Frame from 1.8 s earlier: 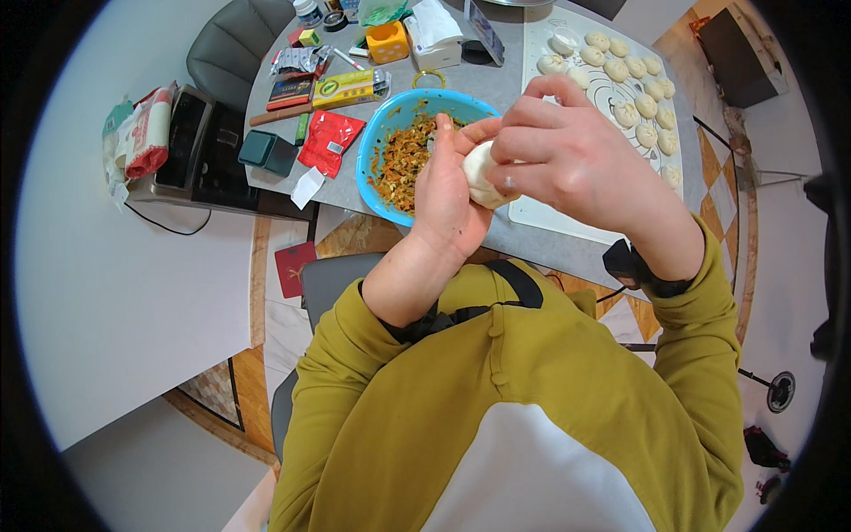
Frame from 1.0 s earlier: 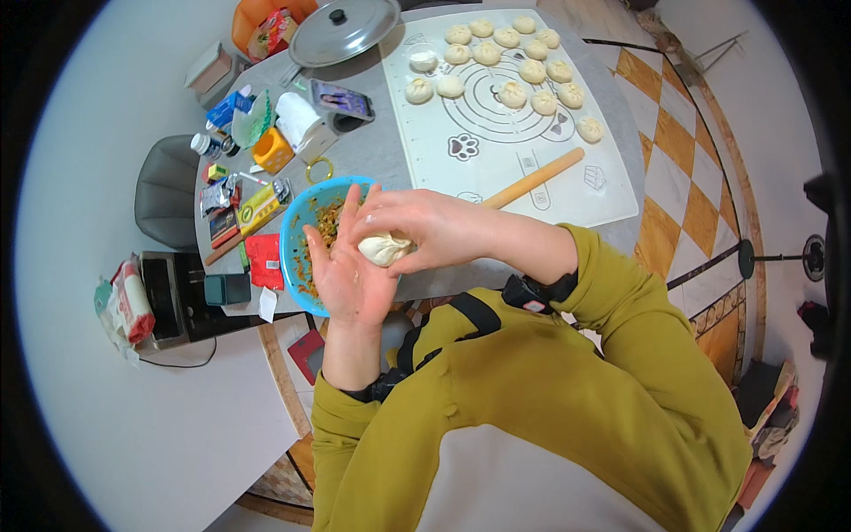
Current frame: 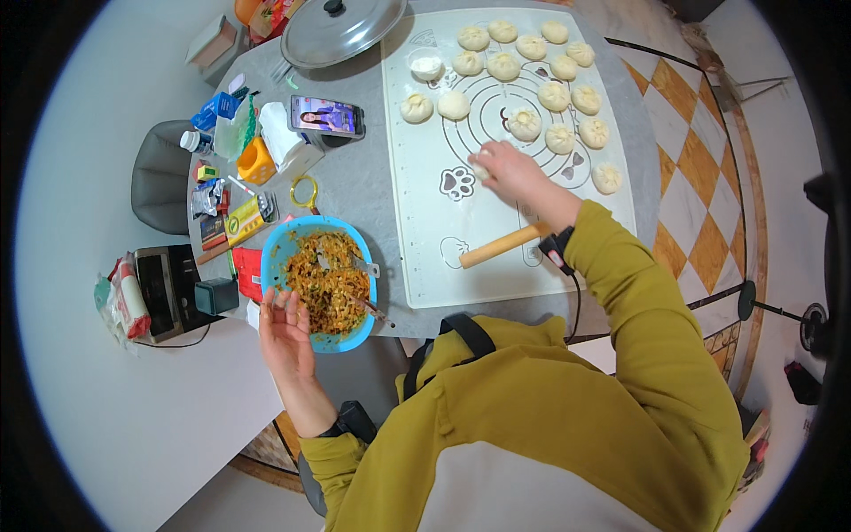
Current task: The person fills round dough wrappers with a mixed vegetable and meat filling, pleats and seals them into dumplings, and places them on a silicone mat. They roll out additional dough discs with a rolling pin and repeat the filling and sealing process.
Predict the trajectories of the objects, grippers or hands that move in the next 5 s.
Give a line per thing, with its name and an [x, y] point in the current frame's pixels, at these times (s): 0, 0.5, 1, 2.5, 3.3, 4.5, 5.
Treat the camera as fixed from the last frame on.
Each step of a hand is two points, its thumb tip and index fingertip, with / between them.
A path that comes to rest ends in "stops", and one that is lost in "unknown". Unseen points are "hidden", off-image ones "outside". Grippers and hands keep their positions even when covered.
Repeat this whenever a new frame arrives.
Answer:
pleated dumpling: [481, 168] [486, 139] stops
round dough wrapper: [453, 105] [453, 105] [453, 105] [504, 222] [497, 229] [503, 234] [504, 239]
wooden rolling pin: [515, 239] [515, 239] [515, 239] [515, 239] [559, 257] [524, 216] [532, 247]
left hand: [260, 309]/[269, 289] [307, 295]/[309, 296] [325, 291]/[323, 286] [432, 262]/[469, 250] [508, 227]/[492, 215] [500, 218]/[491, 209] [493, 244]/[485, 227]
right hand: [489, 179]/[476, 156] [489, 149]/[488, 124] [493, 144]/[494, 123] [501, 244]/[499, 218] [573, 246]/[564, 241] [506, 183]/[512, 171] [531, 230]/[526, 201]

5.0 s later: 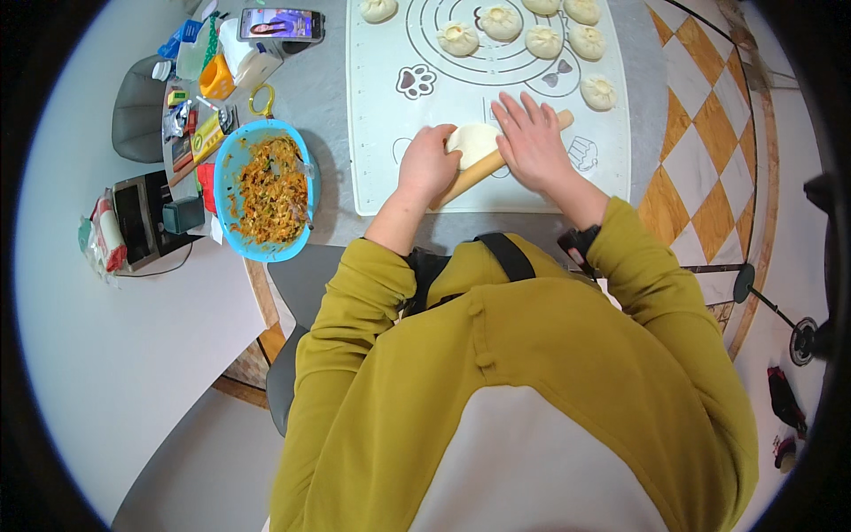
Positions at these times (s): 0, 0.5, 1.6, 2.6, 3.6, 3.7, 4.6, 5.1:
wooden rolling pin: [501, 157] [499, 157] [506, 171] [493, 155] [484, 130] [486, 143] [498, 162] [482, 137]
left hand: [457, 151]/[451, 133] [467, 142]/[459, 129] [461, 153]/[452, 144] [447, 142]/[437, 136] [457, 127]/[449, 115] [461, 136]/[453, 123] [459, 138]/[451, 128] [448, 135]/[441, 124]
right hand: [502, 138]/[498, 106] [499, 139]/[502, 106] [515, 160]/[516, 127] [494, 127]/[490, 95] [468, 96]/[472, 68] [479, 113]/[487, 83] [502, 149]/[507, 118] [469, 103]/[471, 73]

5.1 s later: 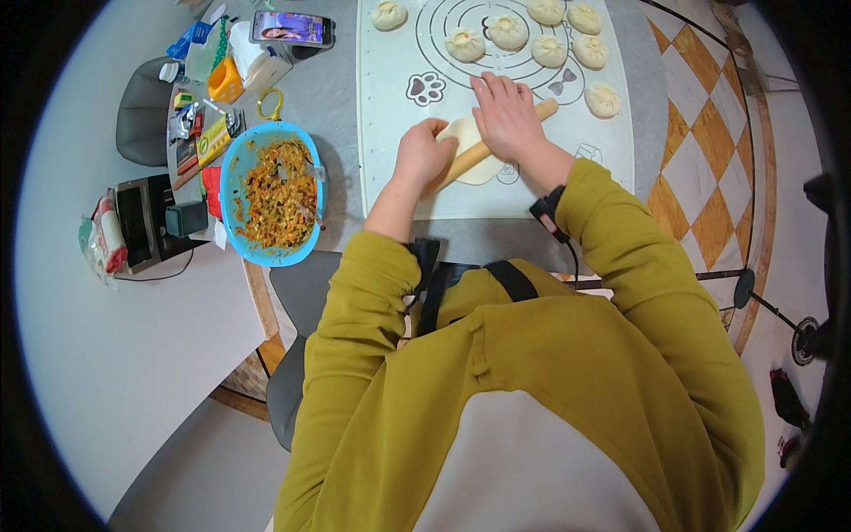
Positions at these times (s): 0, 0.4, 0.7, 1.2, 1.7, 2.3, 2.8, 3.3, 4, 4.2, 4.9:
wooden rolling pin: [489, 145] [509, 177] [492, 156] [511, 179] [484, 137] [492, 160] [511, 182] [484, 145] [483, 142] [489, 155] [484, 146]
right hand: [477, 111]/[478, 81] [513, 167]/[519, 132] [484, 128]/[488, 95] [515, 173]/[520, 136] [464, 100]/[468, 73] [484, 133]/[484, 99] [520, 179]/[522, 144] [465, 118]/[467, 82] [462, 107]/[464, 75] [480, 132]/[485, 97] [470, 118]/[472, 84]

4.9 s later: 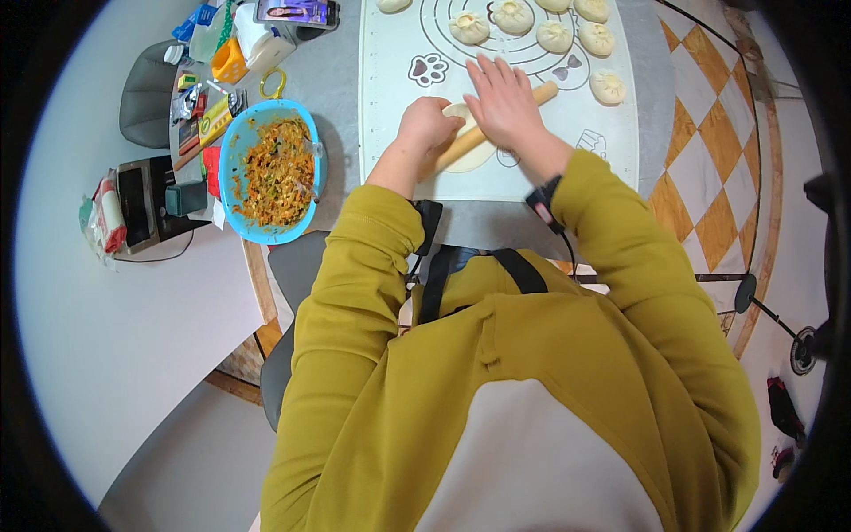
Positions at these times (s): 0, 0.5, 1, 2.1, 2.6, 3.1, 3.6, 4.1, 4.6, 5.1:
round dough wrapper: [467, 137] [462, 130] [459, 126] [457, 131] [455, 127] [457, 133] [461, 123] [480, 145] [453, 162] [313, 242]
wooden rolling pin: [487, 129] [494, 143] [508, 161] [482, 133] [513, 167] [481, 128] [508, 124] [520, 113] stops
left hand: [459, 121]/[447, 117] [446, 129]/[438, 125] [456, 117]/[448, 113] [446, 130]/[438, 133] [447, 120]/[441, 119] [452, 125]/[442, 126] [453, 117]/[448, 94] [466, 143]/[454, 124] [438, 164]/[449, 135] [271, 258]/[300, 213]
right hand: [472, 100]/[476, 67] [485, 121]/[484, 86] [513, 155]/[516, 119] [467, 98]/[474, 64] [522, 168]/[524, 130] [466, 96]/[475, 62] [506, 133]/[510, 105] [496, 119]/[477, 113] [469, 128]/[459, 120] [382, 138]/[381, 127]

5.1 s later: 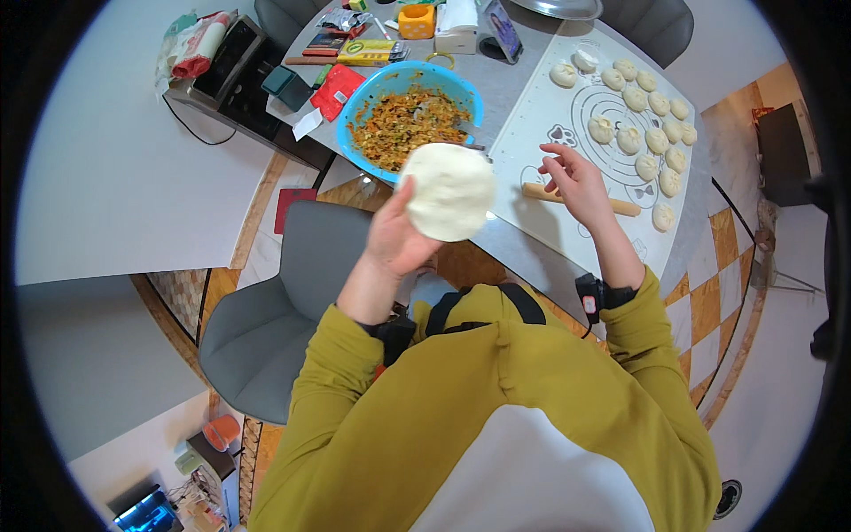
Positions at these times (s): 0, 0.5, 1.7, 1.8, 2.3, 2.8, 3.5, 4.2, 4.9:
round dough wrapper: [447, 192] [333, 151] [341, 143] [338, 141] [342, 142] [343, 143] [342, 145] [379, 130] [404, 101]
metal spatula: [452, 116] [442, 116] [422, 113] [410, 111] [401, 119] [443, 108] [421, 115] [443, 91] [421, 71]
left hand: [403, 176]/[445, 164] [291, 148]/[328, 129] [300, 141]/[335, 123] [298, 139]/[333, 122] [302, 137]/[339, 122] [305, 136]/[338, 122] [302, 139]/[336, 124] [340, 109]/[380, 100] [370, 81]/[407, 74]
right hand: [546, 158]/[540, 151] [477, 134]/[490, 128] [461, 105]/[465, 104] [457, 98]/[458, 100] [442, 115]/[435, 115] [477, 106]/[481, 99] [444, 115]/[446, 122] [492, 102]/[486, 107] [476, 103]/[465, 88]

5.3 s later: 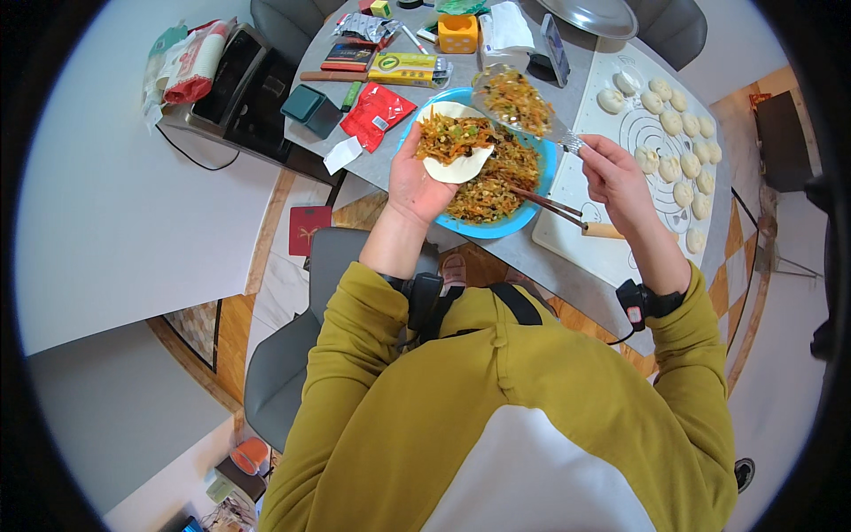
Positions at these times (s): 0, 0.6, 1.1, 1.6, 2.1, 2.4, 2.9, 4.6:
metal spatula: [528, 112] [506, 113] [486, 130] [479, 116] [463, 129] [465, 126] [469, 130] hidden
left hand: [416, 123]/[451, 110] [415, 121]/[450, 106] [398, 119]/[454, 107] [391, 121]/[448, 109] [389, 114]/[455, 107] [387, 115]/[451, 106] [385, 112]/[448, 105] [390, 123]/[454, 115]
right hand: [582, 150]/[569, 146] [559, 157]/[555, 145] [548, 160]/[543, 148] [549, 142]/[540, 126] [547, 165]/[503, 133] [545, 171]/[509, 134] [559, 162]/[510, 136] [517, 168]/[491, 135]

